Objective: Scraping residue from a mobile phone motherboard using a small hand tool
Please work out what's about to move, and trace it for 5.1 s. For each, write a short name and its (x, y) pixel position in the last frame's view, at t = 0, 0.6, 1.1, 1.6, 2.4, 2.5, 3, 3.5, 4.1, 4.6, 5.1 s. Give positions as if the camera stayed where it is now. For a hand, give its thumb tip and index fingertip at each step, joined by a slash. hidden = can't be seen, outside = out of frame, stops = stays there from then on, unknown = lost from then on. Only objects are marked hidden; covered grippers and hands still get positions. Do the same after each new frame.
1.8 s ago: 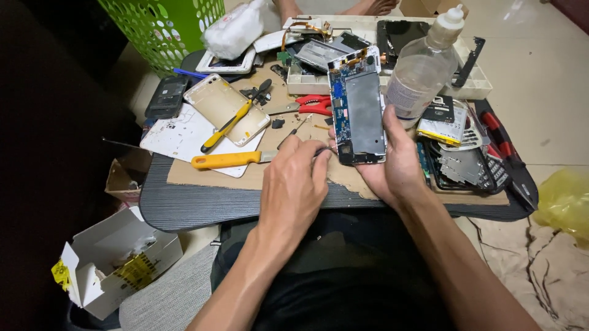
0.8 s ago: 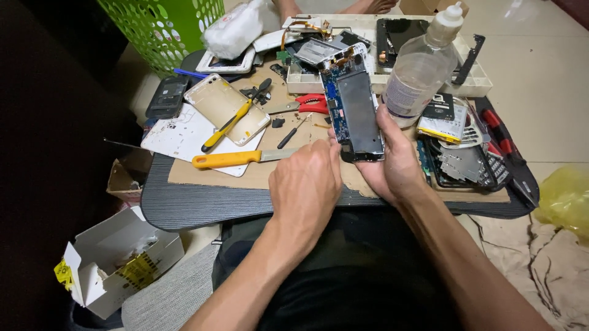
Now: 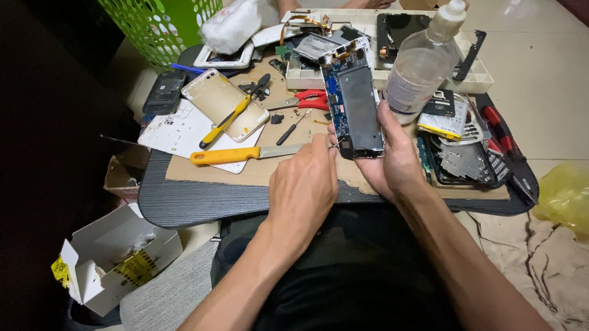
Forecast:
opened phone with blue motherboard: (352, 100) (353, 102) (353, 101) (354, 101) (357, 101) (354, 102) (354, 99) (355, 100) (357, 99) (359, 99) (367, 98)
left hand: (329, 148)/(325, 155) (333, 146)/(319, 158) (322, 136)/(327, 141) (330, 136)/(319, 154) (336, 130)/(324, 146) (336, 148)/(323, 149) (349, 140)/(334, 141) (336, 141)/(344, 157) (354, 150)/(338, 137) (344, 139)/(355, 162) (341, 146)/(343, 132)
right hand: (391, 104)/(356, 93) (393, 107)/(355, 95) (391, 103)/(355, 92) (392, 103)/(355, 92) (390, 99)/(356, 93) (387, 90)/(344, 94) (375, 102)/(354, 91) (381, 101)/(350, 95) (385, 98)/(350, 87) (386, 99)/(350, 90) (394, 99)/(358, 87)

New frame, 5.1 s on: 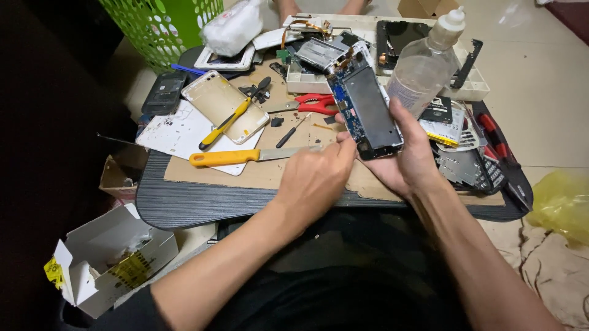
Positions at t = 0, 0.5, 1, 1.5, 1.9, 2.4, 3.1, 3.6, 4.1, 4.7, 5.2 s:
opened phone with blue motherboard: (364, 102) (362, 97) (369, 103) (367, 104) (366, 104) (366, 105) (368, 106) (355, 107) (348, 124) (338, 135) (339, 135)
yellow and black toothbrush: (234, 115) (234, 115) (234, 115) (234, 115) (234, 115) (234, 115) (234, 115) (234, 115) (234, 115) (239, 103) (326, 154)
small black screwdriver: hidden hidden hidden (341, 162) (344, 168) hidden hidden hidden (273, 108) (277, 131) (277, 131)
left hand: (338, 149)/(340, 135) (347, 140)/(344, 150) (341, 158)/(334, 146) (347, 163)/(345, 151) (349, 171)/(349, 161) (353, 171)/(345, 156) (342, 141)/(337, 142) (372, 156)/(360, 146) (280, 112)/(271, 111) (237, 112)/(233, 107) (326, 167)/(337, 159)
right hand: (391, 103)/(355, 91) (390, 98)/(348, 91) (400, 95)/(350, 97) (397, 96)/(350, 94) (396, 98)/(352, 94) (394, 97)/(353, 91) (395, 99)/(357, 91) (385, 104)/(352, 101) (376, 113)/(354, 112) (366, 128)/(358, 115) (367, 130)/(351, 111)

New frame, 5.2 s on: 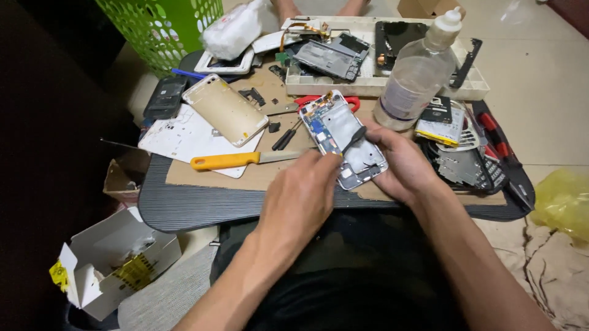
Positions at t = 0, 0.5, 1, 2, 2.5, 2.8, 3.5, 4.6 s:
opened phone with blue motherboard: (342, 140) (340, 148) (338, 152) (339, 148) (340, 142) stops
yellow and black toothbrush: (329, 161) (327, 171) (317, 167) (297, 158) (299, 158) (311, 164) (317, 166) (326, 163)
left hand: (329, 173)/(340, 165) (320, 184)/(330, 183) (302, 160)/(310, 154) (284, 172)/(296, 161) (288, 171)/(300, 162) (300, 180)/(315, 169) (296, 181)/(313, 167) (306, 182)/(322, 168)
right hand: (370, 135)/(354, 116) (366, 140)/(349, 124) (362, 142)/(346, 127) (357, 137)/(351, 116) stops

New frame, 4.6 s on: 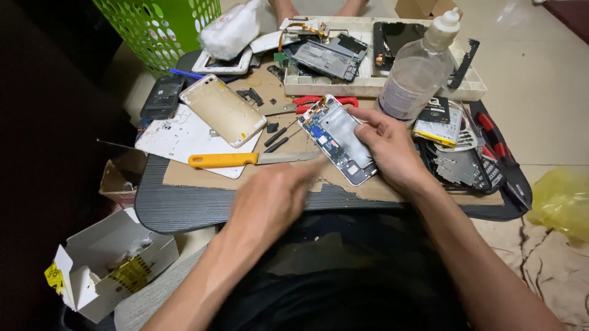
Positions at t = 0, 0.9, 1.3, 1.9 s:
yellow and black toothbrush: (325, 161) (310, 135) (308, 124) (306, 139)
left hand: (305, 179)/(321, 166) (298, 157)/(312, 137) (289, 146)/(305, 127) (301, 154)/(300, 137)

